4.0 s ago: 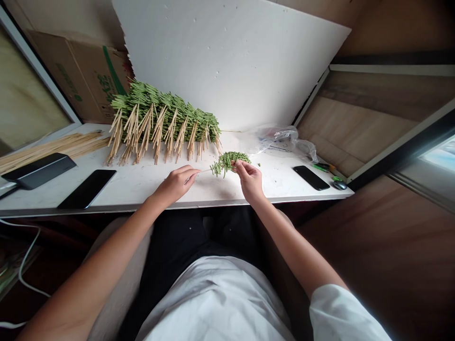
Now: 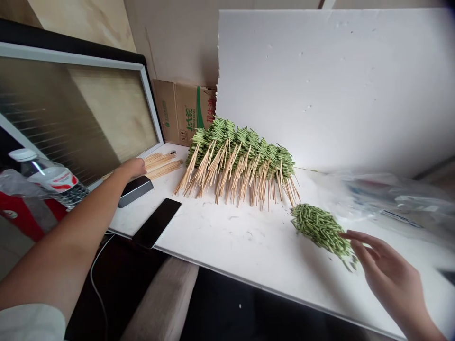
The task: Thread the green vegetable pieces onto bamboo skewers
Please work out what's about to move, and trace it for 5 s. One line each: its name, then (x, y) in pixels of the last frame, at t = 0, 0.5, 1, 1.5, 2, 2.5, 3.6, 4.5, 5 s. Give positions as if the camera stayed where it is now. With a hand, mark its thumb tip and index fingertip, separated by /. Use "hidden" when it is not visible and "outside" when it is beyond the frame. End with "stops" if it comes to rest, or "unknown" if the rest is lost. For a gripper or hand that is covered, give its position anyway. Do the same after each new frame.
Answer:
thin bamboo skewer: hidden hidden (204, 121) (265, 226) (268, 232) (269, 233) (283, 248) stops
green vegetable piece: hidden hidden hidden hidden hidden hidden (349, 269) (344, 258) (340, 258)
right hand: (350, 239)/(345, 235) (375, 252)/(369, 244) (357, 242)/(349, 234) (343, 245)/(333, 238) (343, 249)/(338, 248) (332, 243)/(333, 245) (354, 266)/(354, 259) (359, 266)/(351, 250) (355, 265)/(351, 251)

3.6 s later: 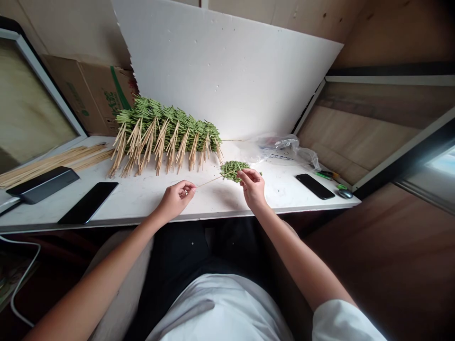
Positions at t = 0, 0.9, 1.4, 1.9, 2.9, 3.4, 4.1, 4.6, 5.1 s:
green vegetable piece: (240, 176) (237, 172) (234, 172) (234, 174) (232, 174) (233, 175) (222, 180) (217, 184) (211, 180)
left hand: (196, 189)/(194, 189) (196, 189)/(194, 189) (196, 190)/(194, 189) (196, 191)/(194, 190) (194, 189)/(194, 189) (195, 190)/(195, 190) (198, 193)/(198, 192) (201, 194)/(201, 196) (197, 190)/(197, 191)
right hand: (239, 172)/(243, 171) (241, 171)/(241, 167) (238, 170)/(240, 167) (238, 172)/(239, 168) (238, 169)/(237, 170) (236, 172)/(238, 170) (227, 178)/(225, 179) (217, 186)/(216, 186) (242, 171)/(239, 168)

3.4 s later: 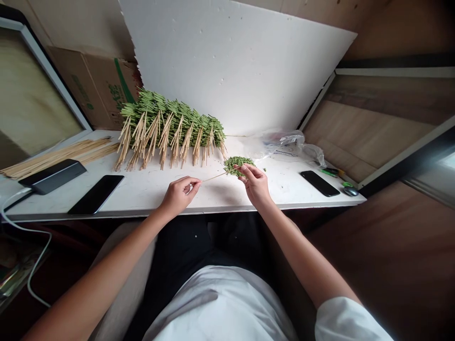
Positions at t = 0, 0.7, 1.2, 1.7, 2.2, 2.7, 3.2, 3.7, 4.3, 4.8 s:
green vegetable piece: (237, 170) (227, 175) (222, 179) (215, 175) (216, 176) (217, 176) (217, 176) (217, 178) (219, 180) (214, 174)
green vegetable piece: hidden hidden hidden hidden hidden (248, 167) (236, 171) (238, 171) (221, 179) (216, 172)
right hand: (241, 166)/(242, 165) (232, 173)/(229, 174) (222, 180)/(220, 181) (247, 166)/(243, 164) (248, 172)/(245, 172) (249, 165)/(248, 164) (244, 165)/(239, 167) (244, 166)/(240, 167) (222, 178)/(220, 179) (244, 167)/(242, 166)

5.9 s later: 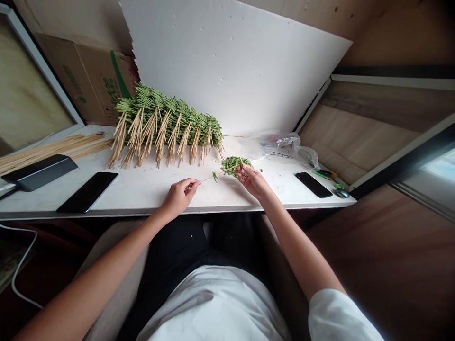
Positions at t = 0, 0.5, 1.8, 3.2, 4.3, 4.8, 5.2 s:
green vegetable piece: (237, 171) (233, 172) (223, 176) (212, 166) (215, 170) (217, 173) (217, 173)
right hand: (244, 166)/(240, 168) (242, 167)/(238, 168) (228, 175)/(226, 175) (222, 173)/(221, 173) (242, 170)/(243, 165) (241, 169)/(239, 169) (241, 168)/(239, 168)

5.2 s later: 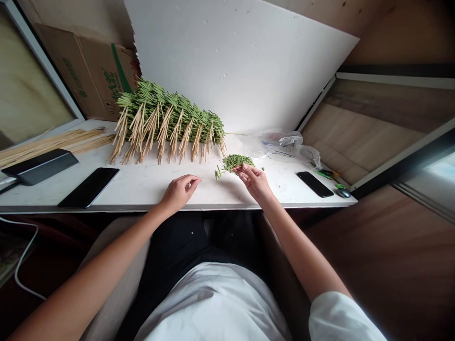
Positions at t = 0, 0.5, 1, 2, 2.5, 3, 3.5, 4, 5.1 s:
green vegetable piece: (235, 170) (234, 169) (234, 169) (226, 176) (224, 177) (220, 167) stops
right hand: (244, 166)/(241, 166) (243, 165)/(240, 167) (243, 166)/(241, 168) (232, 174)/(229, 176) (225, 178)/(225, 180) (257, 162)/(255, 161) (248, 173)/(245, 171) (241, 170)/(240, 172) (241, 166)/(242, 163)

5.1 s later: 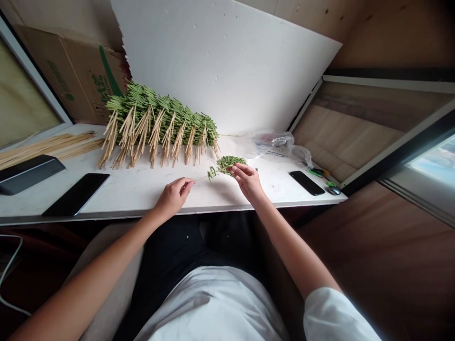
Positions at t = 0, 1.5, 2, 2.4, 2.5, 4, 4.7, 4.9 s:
thin bamboo skewer: (207, 177) (207, 178) (207, 178) (206, 179) (207, 179) (200, 171) (203, 174) (206, 177)
green vegetable piece: (210, 176) (211, 178) (210, 178) (210, 179) (211, 179) (203, 169) (206, 172) (210, 177)
green vegetable piece: (211, 174) (212, 177) (212, 177) (211, 178) (212, 178) (204, 167) (207, 171) (211, 175)
green vegetable piece: (213, 172) (214, 174) (213, 175) (213, 175) (213, 175) (206, 165) (209, 169) (213, 173)
green vegetable piece: (214, 170) (215, 173) (215, 174) (215, 174) (215, 174) (207, 164) (211, 168) (215, 172)
green vegetable piece: (230, 169) (230, 171) (228, 172) (224, 172) (222, 172) (208, 162) (212, 167) (217, 171)
green vegetable piece: hidden hidden hidden hidden hidden hidden (229, 162) (232, 172)
right hand: (234, 168)/(235, 165) (236, 166)/(235, 166) (235, 167)/(233, 169) (231, 168)/(229, 170) (229, 169)/(227, 171) (224, 168)/(221, 167) (228, 159)/(227, 160) (233, 167)/(231, 168)

